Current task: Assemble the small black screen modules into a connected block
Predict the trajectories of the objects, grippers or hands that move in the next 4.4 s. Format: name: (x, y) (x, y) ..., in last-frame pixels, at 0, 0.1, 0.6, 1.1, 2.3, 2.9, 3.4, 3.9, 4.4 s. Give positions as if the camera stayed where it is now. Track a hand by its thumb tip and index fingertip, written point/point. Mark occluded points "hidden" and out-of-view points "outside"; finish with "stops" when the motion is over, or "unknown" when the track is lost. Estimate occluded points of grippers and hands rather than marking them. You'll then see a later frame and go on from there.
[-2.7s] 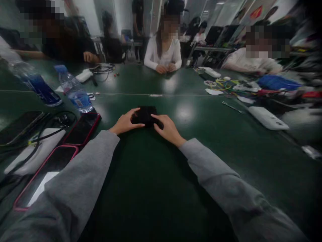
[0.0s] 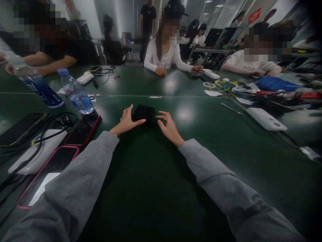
black plastic module casing: (147, 116) (147, 115) (150, 115) (148, 115) (148, 123) stops
left hand: (144, 122)/(132, 104) (149, 121)/(134, 103) (152, 124)/(141, 105) (150, 121)/(138, 105) (139, 134)/(138, 107) (140, 136)/(141, 109) (139, 136)/(141, 109) (139, 136)/(143, 110) (140, 136)/(144, 112)
right hand: (158, 121)/(159, 112) (159, 120)/(160, 111) (161, 119)/(163, 109) (160, 119)/(162, 110) (152, 132)/(154, 110) (154, 134)/(153, 111) (153, 134)/(153, 112) (153, 134)/(151, 114) (152, 135)/(151, 115)

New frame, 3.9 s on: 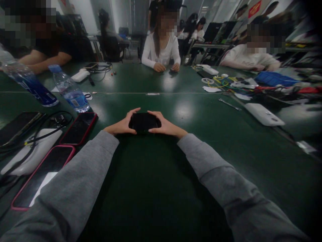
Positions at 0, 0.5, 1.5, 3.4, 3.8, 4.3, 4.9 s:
black plastic module casing: (146, 122) (146, 122) (150, 123) (141, 111) (146, 112) (151, 118) (162, 116)
left hand: (137, 134)/(140, 108) (137, 134)/(141, 109) (145, 134)/(149, 109) (147, 117)/(143, 101) (147, 125)/(142, 104) (149, 128)/(144, 109) (139, 118)/(136, 115)
right hand: (150, 132)/(148, 112) (150, 132)/(148, 112) (149, 132)/(148, 113) (164, 110)/(159, 106) (157, 114)/(154, 109) (149, 117)/(152, 114) (166, 109)/(171, 106)

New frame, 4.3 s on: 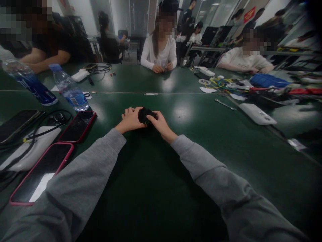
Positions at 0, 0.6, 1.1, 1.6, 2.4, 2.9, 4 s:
black plastic module casing: (149, 116) (160, 115) (162, 116) (167, 120) (158, 114) (150, 117) (151, 120)
black plastic module casing: (142, 116) (139, 115) (139, 115) (130, 108) (128, 106) (123, 108) (123, 108)
left hand: (147, 126)/(142, 108) (137, 116)/(135, 114) (139, 118)/(136, 112) (132, 111)/(126, 106) (134, 109)/(128, 99) (138, 106)/(148, 112) (151, 116)/(146, 110)
right hand: (147, 115)/(150, 113) (163, 108)/(169, 105) (159, 114)/(163, 107) (164, 112)/(166, 108) (155, 116)/(157, 105) (152, 111)/(146, 113) (154, 111)/(149, 114)

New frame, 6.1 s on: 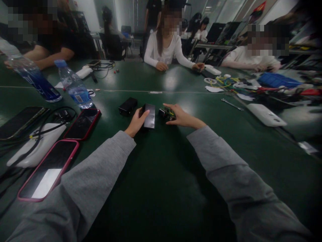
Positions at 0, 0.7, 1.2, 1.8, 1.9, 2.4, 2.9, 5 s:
black plastic module casing: hidden (147, 115) (144, 113) (156, 109) (156, 109) (158, 107) stops
black plastic module casing: (128, 106) (128, 106) (128, 106) (130, 105) (131, 104) (128, 105) (131, 103) (144, 113)
green circuit board with small screen: (167, 114) (169, 109) stops
right hand: (167, 123)/(164, 105) (174, 106)/(173, 103) (141, 126)/(143, 111) (157, 119)/(159, 105) (157, 119)/(158, 105) (154, 120)/(149, 111) (154, 121)/(149, 112) (143, 121)/(146, 109)

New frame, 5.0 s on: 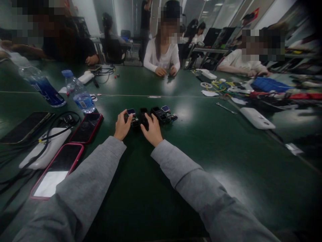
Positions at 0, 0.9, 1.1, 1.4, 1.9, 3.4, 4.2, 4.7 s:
left hand: (131, 114)/(128, 110) (142, 124)/(134, 132) (145, 128)/(140, 135) (145, 128)/(141, 135) (138, 127)/(136, 133) (148, 129)/(151, 123) (147, 128)/(151, 121) (141, 130)/(141, 136)
right hand: (143, 124)/(145, 113) (163, 126)/(160, 118) (164, 126)/(161, 118) (171, 124)/(171, 115) (170, 125)/(171, 116) (167, 123)/(167, 114) (165, 125)/(166, 113) (168, 122)/(176, 111)

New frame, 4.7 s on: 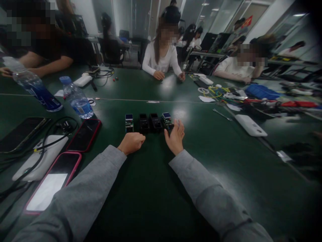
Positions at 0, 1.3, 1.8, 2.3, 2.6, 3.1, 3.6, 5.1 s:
right hand: (167, 129)/(175, 119) (175, 133)/(172, 131) (174, 133)/(170, 131) (173, 132)/(169, 132) (174, 132)/(169, 132) (168, 125)/(171, 119) (166, 127)/(169, 121) (195, 133)/(195, 125)

